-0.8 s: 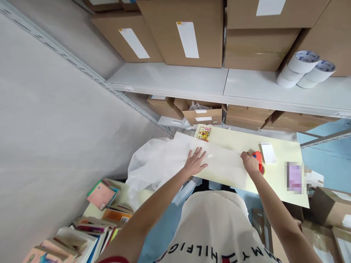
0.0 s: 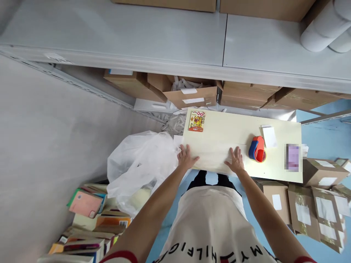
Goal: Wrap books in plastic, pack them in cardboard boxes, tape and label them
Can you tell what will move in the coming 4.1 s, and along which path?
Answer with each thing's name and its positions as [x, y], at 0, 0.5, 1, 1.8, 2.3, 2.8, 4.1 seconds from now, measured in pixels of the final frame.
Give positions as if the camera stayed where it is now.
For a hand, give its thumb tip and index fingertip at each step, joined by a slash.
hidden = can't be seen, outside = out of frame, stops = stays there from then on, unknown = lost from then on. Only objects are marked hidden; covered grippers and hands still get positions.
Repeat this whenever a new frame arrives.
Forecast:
small colorful book: [196, 121] [196, 121] [198, 123] [235, 157] [236, 158] [236, 158] [229, 154]
left hand: [197, 157]/[187, 145] [201, 148]/[191, 136] [195, 130]/[194, 128] [229, 164]/[231, 158] [232, 169]/[234, 159] [230, 170]/[233, 160] [219, 150]/[220, 151]
right hand: [226, 161]/[231, 148] [215, 149]/[221, 137] [198, 129]/[201, 128] [240, 160]/[240, 160] [242, 164]/[245, 158] [241, 160]/[243, 160] [225, 159]/[224, 154]

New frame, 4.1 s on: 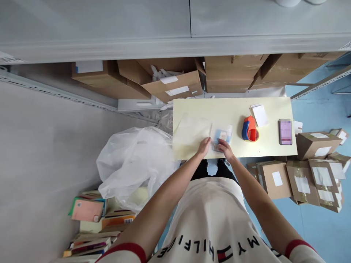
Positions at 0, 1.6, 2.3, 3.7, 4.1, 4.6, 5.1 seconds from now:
translucent white plastic sheet: [202, 137] [212, 136] [220, 134] [204, 128] [185, 110] stops
small colorful book: [222, 139] [222, 134] [227, 134] [204, 128] [183, 110] [179, 111] [180, 113]
left hand: [211, 137]/[212, 138] [216, 138]/[218, 139] [226, 145]/[228, 144] [203, 143]/[199, 136] [183, 127]/[181, 118] [182, 126]/[176, 116] [186, 176]/[183, 171]
right hand: [218, 144]/[217, 140] [222, 150]/[224, 141] [229, 145]/[231, 140] [210, 143]/[210, 135] [191, 128]/[188, 120] [191, 125]/[192, 117] [208, 156]/[207, 153]

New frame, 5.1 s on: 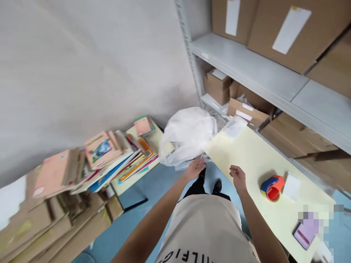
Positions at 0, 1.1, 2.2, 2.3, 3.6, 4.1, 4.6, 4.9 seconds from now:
small cardboard box with white labels: [14, 208] [14, 208] [11, 233] [9, 243] [231, 194] [239, 170] [248, 161] [246, 160]
left hand: [206, 165]/[205, 161] [53, 261]/[69, 244] outside outside [203, 186]/[206, 176] [230, 160]/[231, 150] unknown
right hand: [231, 169]/[230, 167] [61, 262]/[79, 244] outside/[6, 255] outside [267, 223]/[263, 215] [263, 198]/[259, 194] [259, 181]/[255, 179] [258, 179]/[254, 177]

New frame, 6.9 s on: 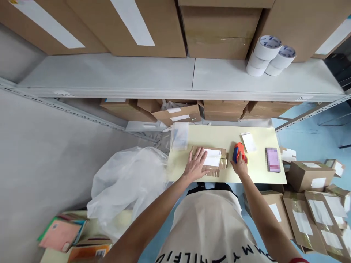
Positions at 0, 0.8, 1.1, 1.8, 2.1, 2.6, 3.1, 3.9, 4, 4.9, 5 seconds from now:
small cardboard box with white labels: [211, 161] [211, 168] [208, 171] [208, 171] [208, 171] [210, 169] [209, 169] [209, 163] [210, 163] [212, 166] [213, 168]
orange and blue tape dispenser: [239, 153] [221, 157] [222, 160] [226, 163] [219, 164] [216, 164] [216, 164] [237, 161] [239, 160] [250, 161] [249, 165]
left hand: [209, 170]/[208, 151] [212, 174]/[209, 158] [202, 156]/[203, 152] [191, 157]/[193, 160] [191, 162]/[194, 165] [195, 166]/[196, 155] [205, 176]/[209, 152] [230, 175]/[228, 154] [230, 173]/[227, 154] [223, 169]/[218, 152] [203, 163]/[195, 152]
right hand: [231, 159]/[240, 151] [226, 146]/[222, 154] [226, 150]/[223, 156] [221, 158]/[233, 165] [217, 159]/[229, 165] [215, 157]/[226, 164] [217, 159]/[224, 163] [239, 159]/[242, 161] [241, 159]/[244, 161] [249, 168]/[248, 166] [248, 172]/[247, 168]

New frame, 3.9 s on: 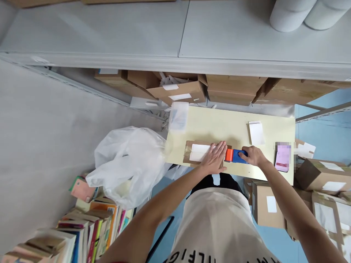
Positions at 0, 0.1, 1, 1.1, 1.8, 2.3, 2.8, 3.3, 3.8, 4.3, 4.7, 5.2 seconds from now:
small cardboard box with white labels: [204, 153] [204, 153] [204, 157] [206, 159] [202, 162] [206, 152] [207, 153] [206, 159] [208, 159] [211, 155] [214, 151] [215, 148]
orange and blue tape dispenser: [236, 156] [239, 155] [252, 156] [250, 159] [252, 163] stops
left hand: [226, 169]/[227, 146] [226, 167]/[227, 145] [217, 163]/[215, 143] [196, 153]/[190, 139] [179, 152]/[188, 142] [179, 147]/[191, 144] [189, 155]/[190, 140] [181, 153]/[185, 147] [195, 167]/[193, 148] [199, 164]/[194, 146] [200, 163]/[194, 145] [201, 159]/[193, 144]
right hand: [240, 153]/[243, 155] [241, 153]/[245, 155] [249, 164]/[250, 161] [247, 167]/[248, 162] [222, 155]/[224, 151] [228, 161]/[228, 154] [221, 164]/[226, 152] [230, 166]/[226, 155] [218, 174]/[225, 161] [221, 156]/[227, 142] [223, 160]/[237, 144] [222, 163]/[238, 150]

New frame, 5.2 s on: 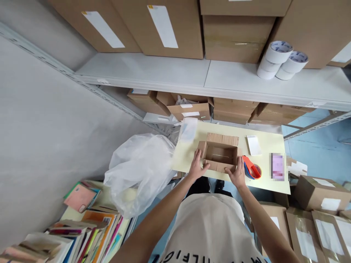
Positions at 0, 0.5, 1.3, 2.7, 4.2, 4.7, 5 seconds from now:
translucent white plastic sheet: [188, 130] [187, 129] [189, 127] [213, 150] hidden hidden hidden
small colorful book: [188, 130] [187, 129] [189, 127] [213, 150] hidden hidden hidden
small cardboard box with white labels: [220, 154] [219, 152] [217, 150] [216, 150] [212, 153] stops
orange and blue tape dispenser: [252, 169] [252, 169] [252, 169] [252, 169] [252, 169] [250, 167] [245, 157]
left hand: [208, 163]/[201, 149] [184, 137]/[175, 134] [180, 134]/[180, 129] [185, 150]/[185, 144] [204, 162]/[208, 150] stops
right hand: [227, 166]/[240, 156] [223, 166]/[237, 156] [220, 164]/[233, 154] [241, 155]/[243, 148] [221, 158]/[223, 153] [244, 170]/[248, 169] [248, 162]/[251, 159]

